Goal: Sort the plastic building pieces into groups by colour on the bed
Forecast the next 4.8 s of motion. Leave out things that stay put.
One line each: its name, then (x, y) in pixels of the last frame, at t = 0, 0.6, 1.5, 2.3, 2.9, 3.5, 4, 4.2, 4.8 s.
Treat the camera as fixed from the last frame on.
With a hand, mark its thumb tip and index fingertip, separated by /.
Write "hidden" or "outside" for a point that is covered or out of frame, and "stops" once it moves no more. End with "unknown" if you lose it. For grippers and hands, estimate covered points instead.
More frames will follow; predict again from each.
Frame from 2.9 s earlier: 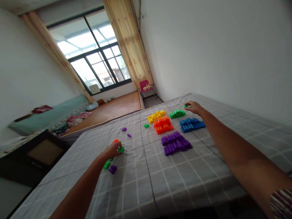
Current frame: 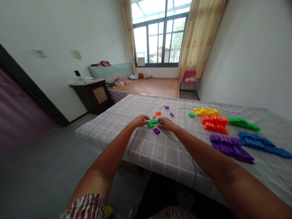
green building piece: (153, 121) (153, 121) (159, 117) (244, 113) (249, 116) hidden hidden hidden hidden
green building piece: (160, 122) (168, 124) (255, 118) (248, 124) hidden hidden hidden hidden hidden
green building piece: (151, 125) (153, 120) (155, 116) hidden hidden hidden hidden hidden hidden
left hand: (149, 123)/(149, 121) (153, 124)/(154, 120) (156, 118)/(154, 116) (238, 117)/(238, 111) (243, 118)/(245, 115) (229, 125)/(224, 120) (230, 122)/(232, 118) (250, 120)/(252, 114) (221, 113)/(223, 109)
right hand: (158, 126)/(157, 123) (167, 128)/(164, 124) (254, 121)/(254, 113) (260, 120)/(256, 118) (259, 120)/(261, 120) (264, 127)/(261, 127) (274, 122)/(270, 119) (262, 113)/(254, 112) (262, 124)/(264, 126)

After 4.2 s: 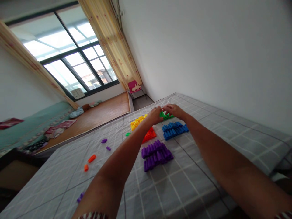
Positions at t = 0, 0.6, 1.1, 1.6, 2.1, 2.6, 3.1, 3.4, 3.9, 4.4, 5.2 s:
green building piece: (128, 134) (128, 134) (128, 134) (128, 134) (124, 145) (172, 110) hidden hidden hidden hidden hidden
purple double building piece: (81, 198) (81, 198) (81, 198) (81, 198) (85, 197) (103, 165) (114, 161) (114, 161) (124, 156) hidden hidden
small orange building piece: (86, 167) (86, 167) (86, 167) (86, 167) (86, 167) (86, 167) hidden hidden hidden hidden (96, 168)
left hand: (162, 118)/(162, 112) (140, 127)/(142, 121) (79, 174)/(81, 168) (85, 190)/(89, 188) (94, 198)/(96, 187) (108, 167)/(109, 160) (100, 160)/(102, 155) (94, 167)/(97, 164) (93, 169)/(98, 163) (94, 167)/(97, 162) (95, 165)/(97, 159)
right hand: (164, 109)/(162, 109) (176, 111)/(178, 111) (175, 104)/(175, 105) (129, 140)/(124, 140) (126, 147)/(123, 144) (167, 109)/(167, 107) (169, 110)/(163, 108) (122, 153)/(119, 150) (125, 163)/(126, 156) (152, 166)/(151, 154) (107, 144)/(104, 144)

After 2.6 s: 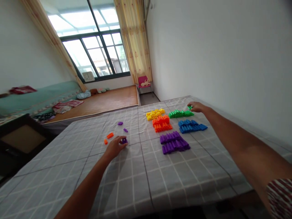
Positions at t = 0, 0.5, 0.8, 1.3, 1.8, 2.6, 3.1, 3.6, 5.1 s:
purple double building piece: (123, 141) (132, 140) (132, 140) (147, 136) hidden hidden hidden hidden hidden
purple building piece: (120, 123) (120, 123) (120, 123) (120, 123) (120, 123) (120, 125) (123, 136) (159, 118) hidden
purple single building piece: (125, 130) (125, 130) (125, 130) (125, 130) (125, 130) (125, 130) (125, 130) (125, 130) (132, 142)
orange building piece: (110, 136) (110, 136) (110, 136) (110, 136) (111, 136) (112, 138) (118, 140) (118, 141) (123, 145)
small orange building piece: (106, 142) hidden hidden hidden hidden (112, 144) (113, 144) hidden hidden
left hand: (127, 144)/(126, 139) (119, 137)/(119, 133) (111, 142)/(113, 141) (110, 143)/(114, 140) (111, 142)/(113, 139) (112, 141)/(114, 137) (112, 142)/(117, 139) (119, 142)/(121, 139) (121, 147)/(127, 143)
right hand: (186, 105)/(185, 105) (187, 107)/(181, 105) (141, 135)/(138, 132) (146, 142)/(147, 137) (171, 149)/(170, 139) (124, 126)/(119, 125) (124, 137)/(121, 136) (156, 123)/(155, 118) (131, 145)/(128, 144)

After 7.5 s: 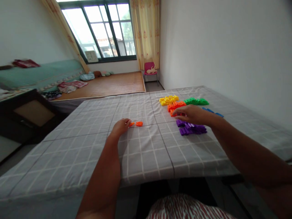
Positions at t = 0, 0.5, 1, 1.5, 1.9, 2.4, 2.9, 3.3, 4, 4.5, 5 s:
orange building piece: (139, 123) (142, 124) (177, 105) hidden hidden hidden hidden hidden hidden hidden hidden
small orange building piece: (131, 124) (138, 127) (138, 123) (170, 110) hidden hidden hidden hidden hidden hidden hidden
bunch of orange building pieces: (176, 108) (176, 108) (176, 108) (176, 108) (176, 108) (176, 108) (176, 108) (176, 108) (172, 105) (158, 107) (134, 114)
bunch of green building pieces: (196, 102) (196, 102) (196, 102) (196, 102) (196, 102) (196, 102) (196, 102) (196, 102) (195, 100) (184, 102) (157, 109)
bunch of yellow building pieces: (169, 100) (169, 100) (169, 100) (169, 100) (169, 100) (169, 100) (169, 100) (169, 100) (169, 100) (169, 100) (161, 99)
left hand: (131, 121)/(131, 123) (137, 130)/(139, 125) (138, 126)/(138, 121) (169, 113)/(171, 108) (175, 112)/(175, 106) (162, 115)/(162, 114) (157, 117)/(156, 113) (156, 117)/(155, 112) (189, 112)/(186, 112) (175, 113)/(172, 112) (148, 118)/(146, 117)
right hand: (177, 118)/(173, 117) (142, 126)/(138, 123) (177, 107)/(175, 106) (184, 112)/(183, 108) (184, 114)/(183, 107) (191, 106)/(188, 102) (209, 98)/(209, 97) (207, 102)/(208, 101) (205, 98)/(203, 97) (192, 107)/(185, 100) (163, 113)/(155, 107)

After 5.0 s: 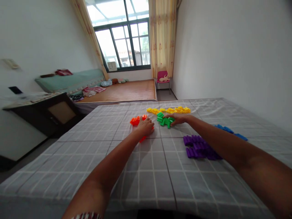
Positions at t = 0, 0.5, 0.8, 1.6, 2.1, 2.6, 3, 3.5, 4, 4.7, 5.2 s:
bunch of orange building pieces: (140, 124) (117, 132) (118, 135) (109, 133) stops
bunch of green building pieces: (165, 120) (140, 127) (123, 121) stops
bunch of yellow building pieces: (170, 111) (169, 111) (169, 111) (169, 111) (169, 111) (169, 111) (169, 111) (169, 111) (167, 111) (140, 119) (140, 118)
bunch of purple building pieces: (199, 148) (199, 148) (199, 148) (189, 140) (160, 139) (134, 139) (113, 138) (110, 139) (110, 139) (110, 139) (114, 139)
bunch of blue building pieces: (229, 132) (229, 132) (229, 132) (222, 131) (178, 128) (136, 128) (125, 131) stops
left hand: (154, 130)/(153, 128) (129, 129)/(131, 127) (119, 128)/(124, 123) (227, 168)/(231, 159) (171, 143)/(173, 141) (128, 136)/(130, 134) (104, 130)/(105, 127) (168, 138)/(172, 131) (185, 137)/(188, 137) (158, 162)/(160, 149) (120, 134)/(121, 131)
right hand: (172, 126)/(163, 118) (142, 131)/(138, 125) (134, 122)/(132, 117) (236, 144)/(222, 125) (186, 135)/(178, 122) (142, 134)/(137, 124) (125, 123)/(122, 116) (188, 111)/(186, 102) (182, 115)/(173, 108) (135, 128)/(127, 122) (143, 107)/(144, 105)

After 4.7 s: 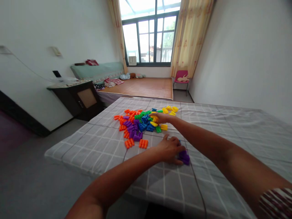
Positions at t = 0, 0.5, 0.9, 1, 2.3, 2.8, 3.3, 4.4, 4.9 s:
bunch of orange building pieces: (127, 120) (127, 120) (127, 120) (127, 120) (126, 122) (129, 118) (131, 115) (135, 114) (170, 123)
bunch of green building pieces: (143, 115) (143, 115) (143, 115) (143, 115) (143, 115) (143, 115) (143, 115) (146, 119) (172, 125)
bunch of yellow building pieces: (163, 116) (162, 114) (158, 117) (158, 118) (154, 121) (151, 124) (170, 131) (160, 137) (160, 137)
bunch of purple building pieces: (133, 130) (136, 130) (136, 129) (137, 130) (138, 132) (137, 137) stops
left hand: (182, 162)/(185, 150) (144, 127)/(144, 124) (142, 129)/(144, 122) (142, 129)/(144, 121) (122, 122)/(122, 119) (138, 116)/(137, 115) (177, 123)/(179, 115) (130, 113)/(130, 112) (171, 119)/(171, 118)
right hand: (156, 124)/(149, 116) (167, 104)/(167, 103) (157, 112)/(159, 110) (152, 114)/(154, 112) (151, 106)/(150, 108) (143, 111)/(144, 113) (173, 118)/(169, 118) (133, 108)/(134, 110) (158, 117)/(160, 120)

